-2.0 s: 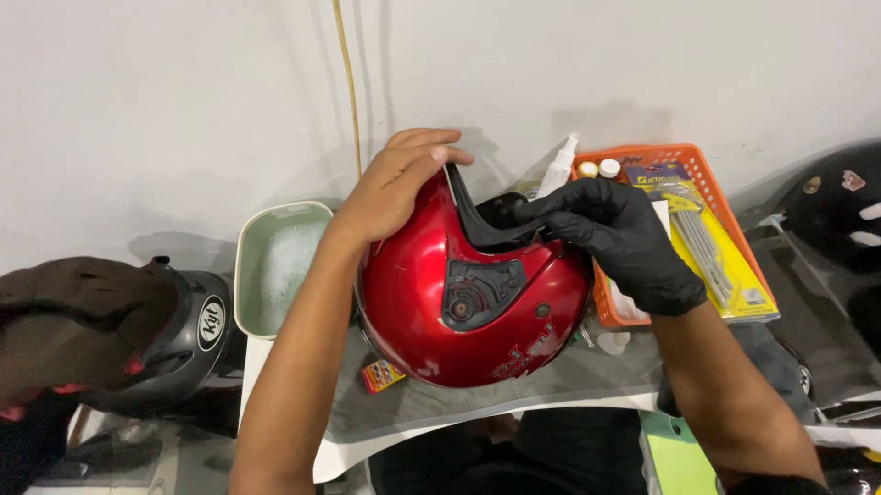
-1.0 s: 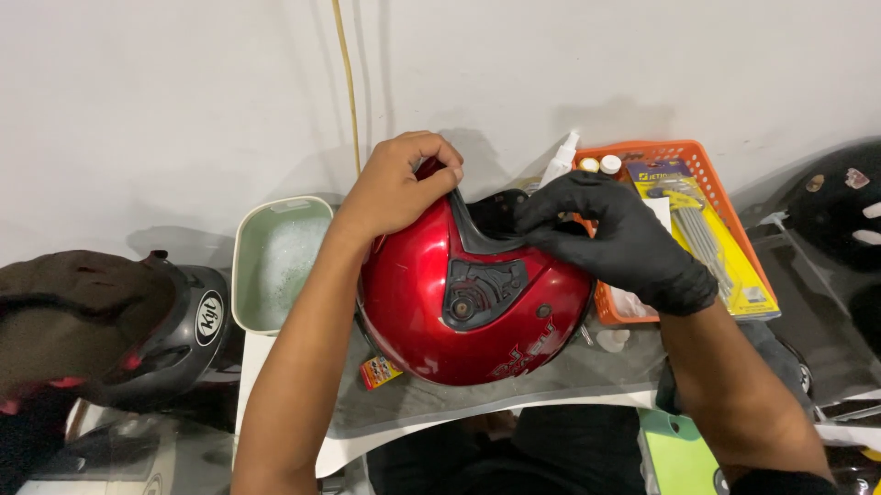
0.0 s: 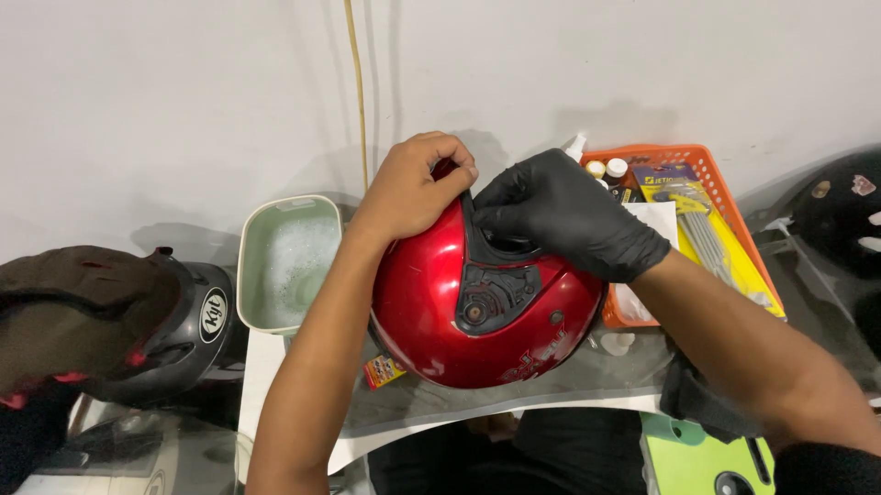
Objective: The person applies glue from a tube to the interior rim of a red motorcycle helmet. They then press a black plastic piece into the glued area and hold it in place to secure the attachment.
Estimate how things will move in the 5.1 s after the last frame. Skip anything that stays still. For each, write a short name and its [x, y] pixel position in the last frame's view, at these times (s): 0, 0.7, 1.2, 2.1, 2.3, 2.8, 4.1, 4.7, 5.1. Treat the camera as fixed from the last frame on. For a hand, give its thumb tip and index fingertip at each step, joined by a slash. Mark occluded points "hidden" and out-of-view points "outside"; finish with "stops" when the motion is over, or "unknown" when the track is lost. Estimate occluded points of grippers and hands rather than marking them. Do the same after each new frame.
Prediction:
red motorcycle helmet: [486, 285] [489, 290] [492, 290] [497, 297] [501, 300] [501, 299] stops
left hand: [469, 172]/[475, 179] [486, 194]/[482, 183] [489, 189]/[480, 183] [513, 246]/[494, 209] [508, 247]/[493, 222] [506, 245]/[494, 238] [505, 244]/[490, 239] [500, 245]/[488, 237] [498, 243]/[483, 235]
right hand: [480, 226]/[477, 221] [480, 236]/[480, 225] [492, 260]/[489, 253] [562, 275]/[558, 261] [558, 270]/[556, 261] [558, 270]/[554, 260] [549, 273]/[549, 267] [569, 266]/[545, 259] [554, 270]/[546, 262]

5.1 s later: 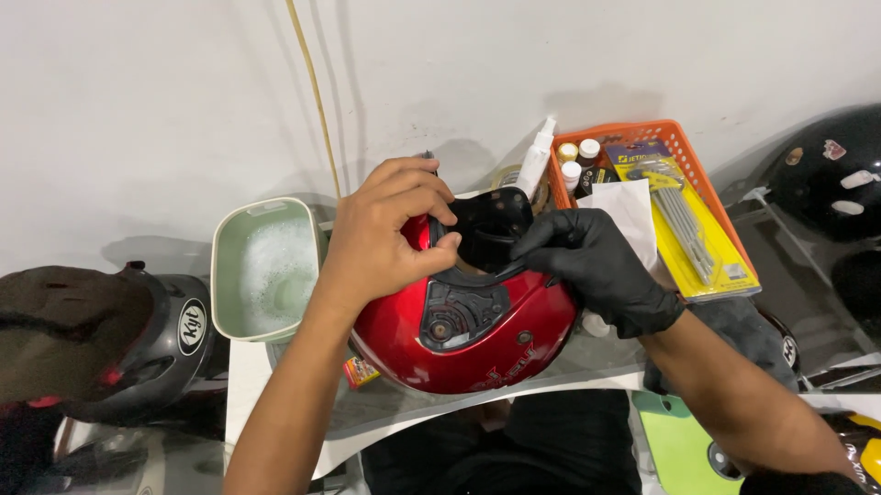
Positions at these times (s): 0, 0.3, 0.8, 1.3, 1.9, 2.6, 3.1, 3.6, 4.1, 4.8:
left hand: [460, 235]/[444, 228] [460, 234]/[442, 229] [458, 233]/[444, 227] [455, 238]/[442, 232] [454, 244]/[443, 238] [448, 241]/[443, 237] [500, 267]/[492, 268] [512, 277]/[498, 278] [510, 276]/[492, 283] [512, 276]/[489, 286]
right hand: [523, 258]/[514, 250] [519, 254]/[515, 246] [519, 263]/[516, 253] [529, 255]/[509, 247] [542, 249]/[509, 245] [565, 241]/[558, 211] [521, 286]/[513, 271] [521, 279]/[515, 261] [530, 272]/[522, 256] [532, 270]/[528, 254]

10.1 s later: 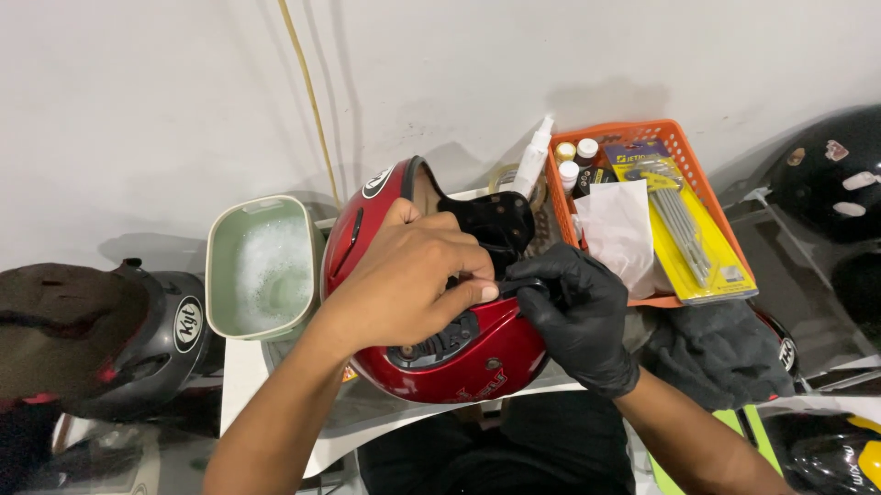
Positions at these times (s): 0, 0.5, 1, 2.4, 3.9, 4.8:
red motorcycle helmet: [438, 289] [438, 288] [439, 288] [443, 292] [435, 283] [432, 261]
left hand: [486, 292]/[470, 301] [486, 290]/[472, 297] [490, 293]/[479, 301] [428, 266]/[423, 202] [391, 235]/[424, 173] [388, 200]/[401, 156]
right hand: [518, 276]/[514, 265] [519, 279]/[512, 265] [521, 277]/[515, 269] [523, 295]/[492, 285] [647, 321]/[645, 305] [627, 329]/[637, 319]

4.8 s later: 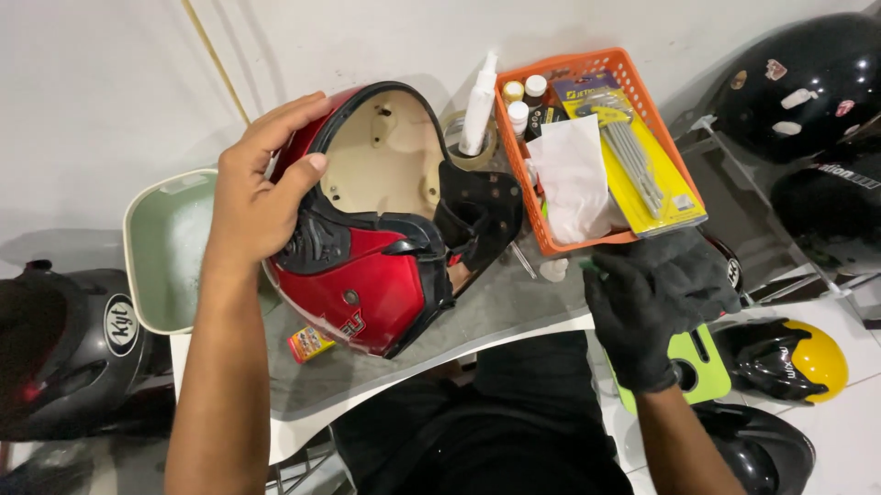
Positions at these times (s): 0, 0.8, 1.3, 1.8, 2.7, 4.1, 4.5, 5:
red motorcycle helmet: [385, 224] [383, 209] [375, 176] stops
small white glue bottle: [553, 269] [553, 269] [551, 278] [549, 286] [500, 312] [420, 363] [422, 357] hidden
green glue cap: [584, 261] hidden hidden [585, 264] [533, 278] [448, 350] [466, 347] [466, 361]
colorful glue box: [311, 342] [311, 342] [311, 342] [311, 342] [311, 342] [369, 375] [383, 385] [445, 371]
left hand: [317, 158]/[325, 104] [261, 228]/[250, 189] [562, 301]/[552, 261] [558, 291]/[552, 280] [513, 309]/[513, 309] [383, 374]/[366, 352] [416, 382]/[384, 357] [455, 373]/[431, 349]
right hand: [590, 269]/[599, 257] [566, 261]/[576, 253] [577, 260]/[580, 250] [592, 249]/[591, 247] [535, 274]/[528, 263] [429, 364]/[425, 343] [434, 362]/[432, 338] [452, 383]/[450, 333]

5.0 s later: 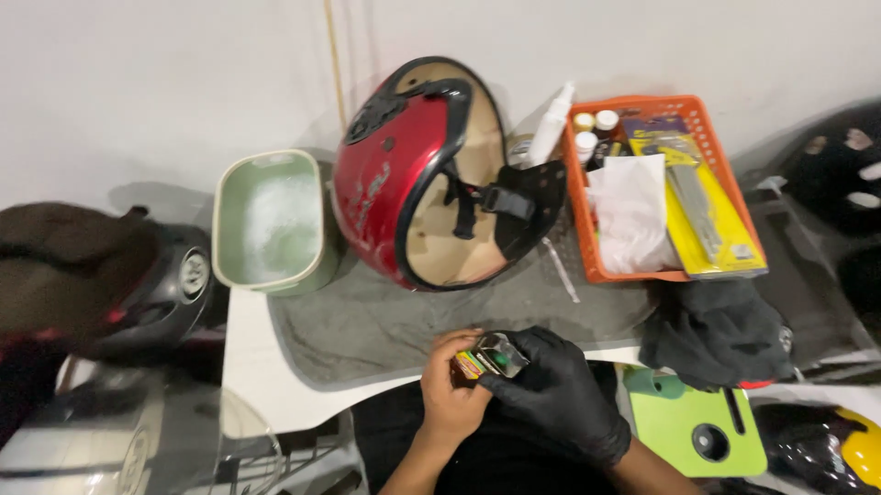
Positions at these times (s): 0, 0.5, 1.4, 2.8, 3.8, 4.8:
red motorcycle helmet: [443, 176] [440, 175] [439, 185] [449, 262] [473, 211] [476, 208]
colorful glue box: [485, 359] [663, 181] [628, 215] [613, 260] [635, 263] [635, 263]
left hand: [487, 370]/[469, 342] [448, 222]/[366, 159] [403, 215]/[378, 141] [396, 348]/[370, 300] [423, 348]/[371, 280] [380, 281]/[366, 276]
right hand: [485, 377]/[490, 330] [664, 186]/[678, 166] [619, 222]/[649, 186] [596, 272]/[615, 247] [555, 274]/[567, 222] [399, 250]/[393, 226]

